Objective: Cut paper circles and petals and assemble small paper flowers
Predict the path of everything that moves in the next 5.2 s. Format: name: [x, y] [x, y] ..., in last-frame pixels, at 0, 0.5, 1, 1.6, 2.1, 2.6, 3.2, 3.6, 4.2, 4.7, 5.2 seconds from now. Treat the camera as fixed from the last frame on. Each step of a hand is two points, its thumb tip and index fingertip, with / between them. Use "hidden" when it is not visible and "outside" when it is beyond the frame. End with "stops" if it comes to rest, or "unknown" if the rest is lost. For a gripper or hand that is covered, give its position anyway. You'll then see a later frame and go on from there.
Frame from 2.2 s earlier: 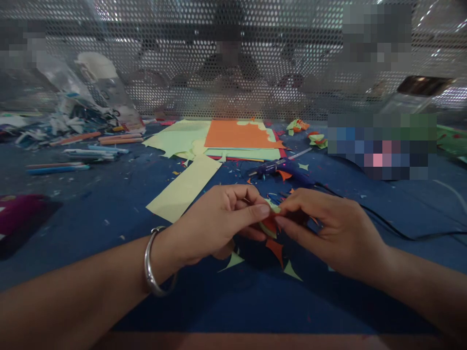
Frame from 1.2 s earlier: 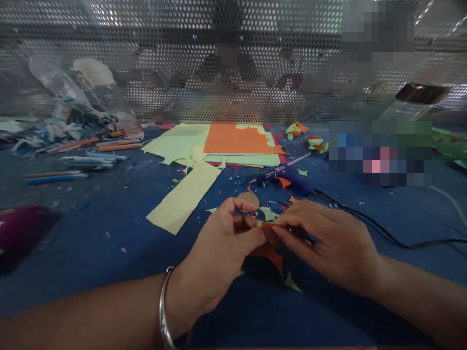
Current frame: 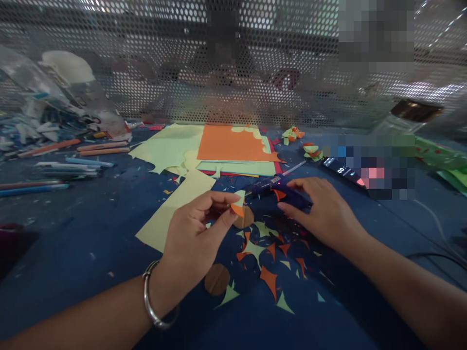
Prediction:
folded green and orange paper petal: [238, 204] [234, 202] [238, 210] [241, 211] [240, 212] [239, 210] [235, 201] [248, 213] [261, 233] [265, 235] [264, 238]
dark blue hot glue gun: [281, 189] [283, 182] [284, 182] [284, 183] [284, 183] [285, 182] [284, 184] [280, 193] [281, 206] stops
left hand: [238, 208]/[238, 200] [234, 206]/[233, 198] [238, 210]/[238, 203] [239, 214]/[236, 206] [239, 213]/[237, 206] [238, 210]/[233, 203] [239, 203]/[231, 197] [252, 218]/[244, 211] [272, 251]/[263, 239] [264, 256]/[266, 254] [262, 256]/[255, 262]
right hand: [280, 203]/[288, 189] [287, 195]/[294, 185] [296, 198]/[303, 190] [299, 199]/[304, 195] [299, 199]/[306, 197] [299, 200]/[306, 198] [296, 196]/[301, 190] [279, 211]/[283, 196] [275, 248]/[270, 251] [278, 250]/[274, 254] [274, 256]/[271, 257]

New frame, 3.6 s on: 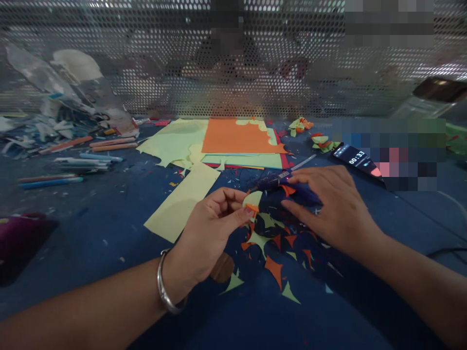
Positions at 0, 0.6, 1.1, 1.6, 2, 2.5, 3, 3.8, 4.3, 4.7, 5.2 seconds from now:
folded green and orange paper petal: [252, 204] [266, 224] [270, 225] [268, 228] [268, 224] [270, 215] [262, 234] [263, 234] [263, 234] [263, 234] hidden
blue-handled scissors: [304, 222] [304, 222] [304, 222] [304, 222] [304, 222] [304, 222] [306, 221] [311, 219] [302, 214] [310, 215] [307, 209]
wide pale yellow-green paper strip: [181, 200] [181, 200] [181, 200] [181, 200] [181, 200] [181, 200] [181, 200] [182, 202] [188, 208] [195, 217] [222, 270]
left hand: [256, 207]/[247, 200] [276, 239]/[267, 228] [268, 244]/[269, 242] [265, 244]/[258, 250] [269, 245]/[262, 243] [256, 219]/[256, 215] [225, 213]/[227, 212] [211, 192]/[185, 161] unknown
right hand: [284, 201]/[288, 186] [279, 237]/[273, 240] [282, 239]/[278, 243] [278, 244]/[275, 245] [280, 239]/[278, 242] [284, 230]/[281, 233] [272, 254]/[276, 247] [292, 231]/[294, 229] [306, 228]/[315, 228] [315, 229]/[324, 235] [303, 223]/[314, 222]

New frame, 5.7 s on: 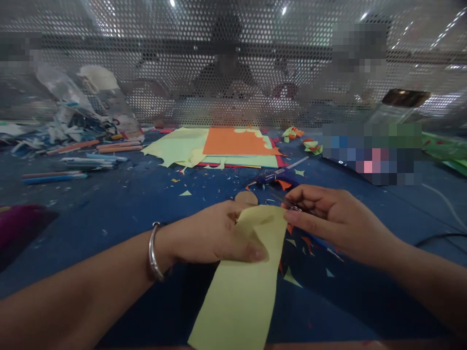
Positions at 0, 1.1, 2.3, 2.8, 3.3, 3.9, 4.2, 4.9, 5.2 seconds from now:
blue-handled scissors: [292, 205] [288, 205] [286, 207] [286, 207] [284, 208] [283, 209] stops
wide pale yellow-green paper strip: [242, 279] [232, 256] [231, 257] [230, 259] [231, 262] [230, 266] [229, 266] [229, 270] [229, 271]
left hand: [272, 260]/[269, 245] [275, 209]/[265, 213] [278, 213]/[266, 221] [278, 216]/[266, 225] [277, 218]/[266, 227] [276, 218]/[265, 229] [278, 219]/[266, 229] [279, 223]/[267, 234] [279, 224]/[267, 235]
right hand: [278, 215]/[283, 216] [290, 210]/[293, 221] [287, 213]/[295, 228] [287, 214]/[294, 230] [286, 214]/[295, 231] [284, 218]/[297, 233] [281, 219]/[297, 234] stops

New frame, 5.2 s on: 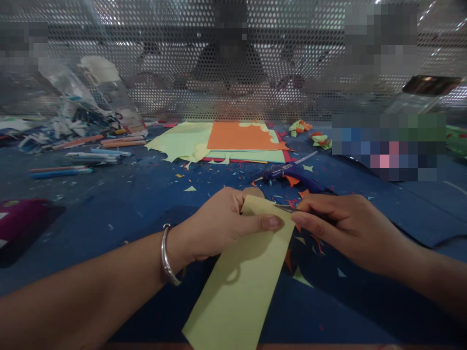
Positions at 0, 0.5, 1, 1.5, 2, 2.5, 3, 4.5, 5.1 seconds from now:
wide pale yellow-green paper strip: [240, 274] [245, 273] [246, 274] [246, 279] [246, 282] [246, 284] [254, 278] [260, 285] [262, 286]
left hand: [290, 222]/[276, 233] [291, 216]/[276, 232] [293, 219]/[281, 234] [295, 223]/[285, 237] [296, 228]/[289, 242] [300, 230]/[289, 244] [287, 214]/[283, 233] [289, 219]/[283, 241] [292, 223]/[282, 242]

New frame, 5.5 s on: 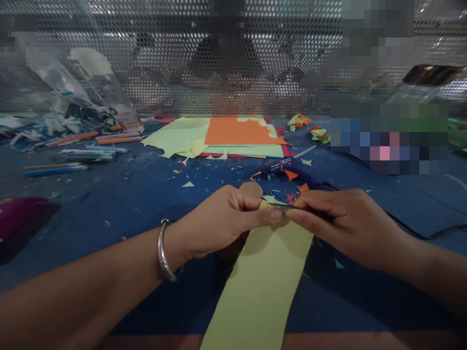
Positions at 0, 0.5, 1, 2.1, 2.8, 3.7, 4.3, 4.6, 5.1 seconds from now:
blue-handled scissors: [285, 206] [284, 207] [284, 210] [284, 211] [284, 210] [282, 212] [300, 199] [305, 202] hidden
wide pale yellow-green paper strip: [260, 280] [258, 282] [259, 283] [247, 288] [224, 290] [186, 210] stops
thin pale green paper sliver: hidden [270, 182] [270, 182] [270, 182] hidden hidden [258, 213] [262, 210] [267, 206]
left hand: [290, 218]/[278, 238] [292, 215]/[272, 238] [292, 224]/[272, 242] [292, 234]/[263, 243] [283, 234]/[273, 251] [265, 200]/[270, 205] [269, 193]/[262, 195] [275, 197]/[259, 193] [281, 210]/[262, 199]
right hand: [288, 213]/[301, 228] [286, 214]/[298, 228] [285, 216]/[295, 228] [286, 217]/[297, 231] [287, 213]/[303, 231] [283, 219]/[309, 234] [297, 201]/[318, 208] [297, 207]/[322, 211] [286, 244]/[276, 241]

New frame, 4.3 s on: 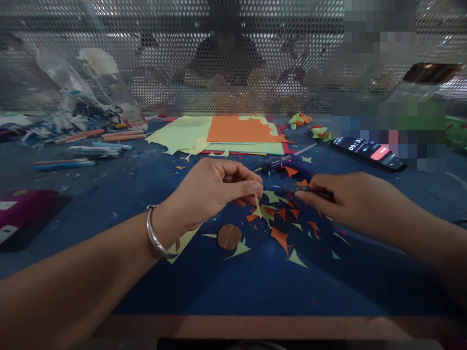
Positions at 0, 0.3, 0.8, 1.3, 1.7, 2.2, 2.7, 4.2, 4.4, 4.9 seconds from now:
blue-handled scissors: [299, 193] [304, 196] hidden hidden hidden hidden hidden [316, 217] stops
thin pale green paper sliver: [258, 204] [261, 201] [266, 197] [275, 210] [275, 214] [276, 212] [278, 211] [277, 205] [278, 196] [261, 193]
left hand: [268, 185]/[261, 187] [273, 188]/[259, 185] [279, 201]/[262, 191] [282, 214]/[271, 213] [281, 215]/[271, 216] [283, 219]/[276, 220] [289, 222]/[281, 230] [274, 200]/[265, 209] [274, 187]/[266, 192] [279, 207]/[271, 194]
right hand: [296, 195]/[316, 202] [296, 201]/[320, 205] [284, 232]/[275, 230] [282, 208]/[281, 214] [276, 209]/[279, 211] [276, 210]/[280, 203] [279, 211]/[281, 208] [283, 196]/[289, 203] [288, 191]/[293, 197] [283, 195]/[288, 201]

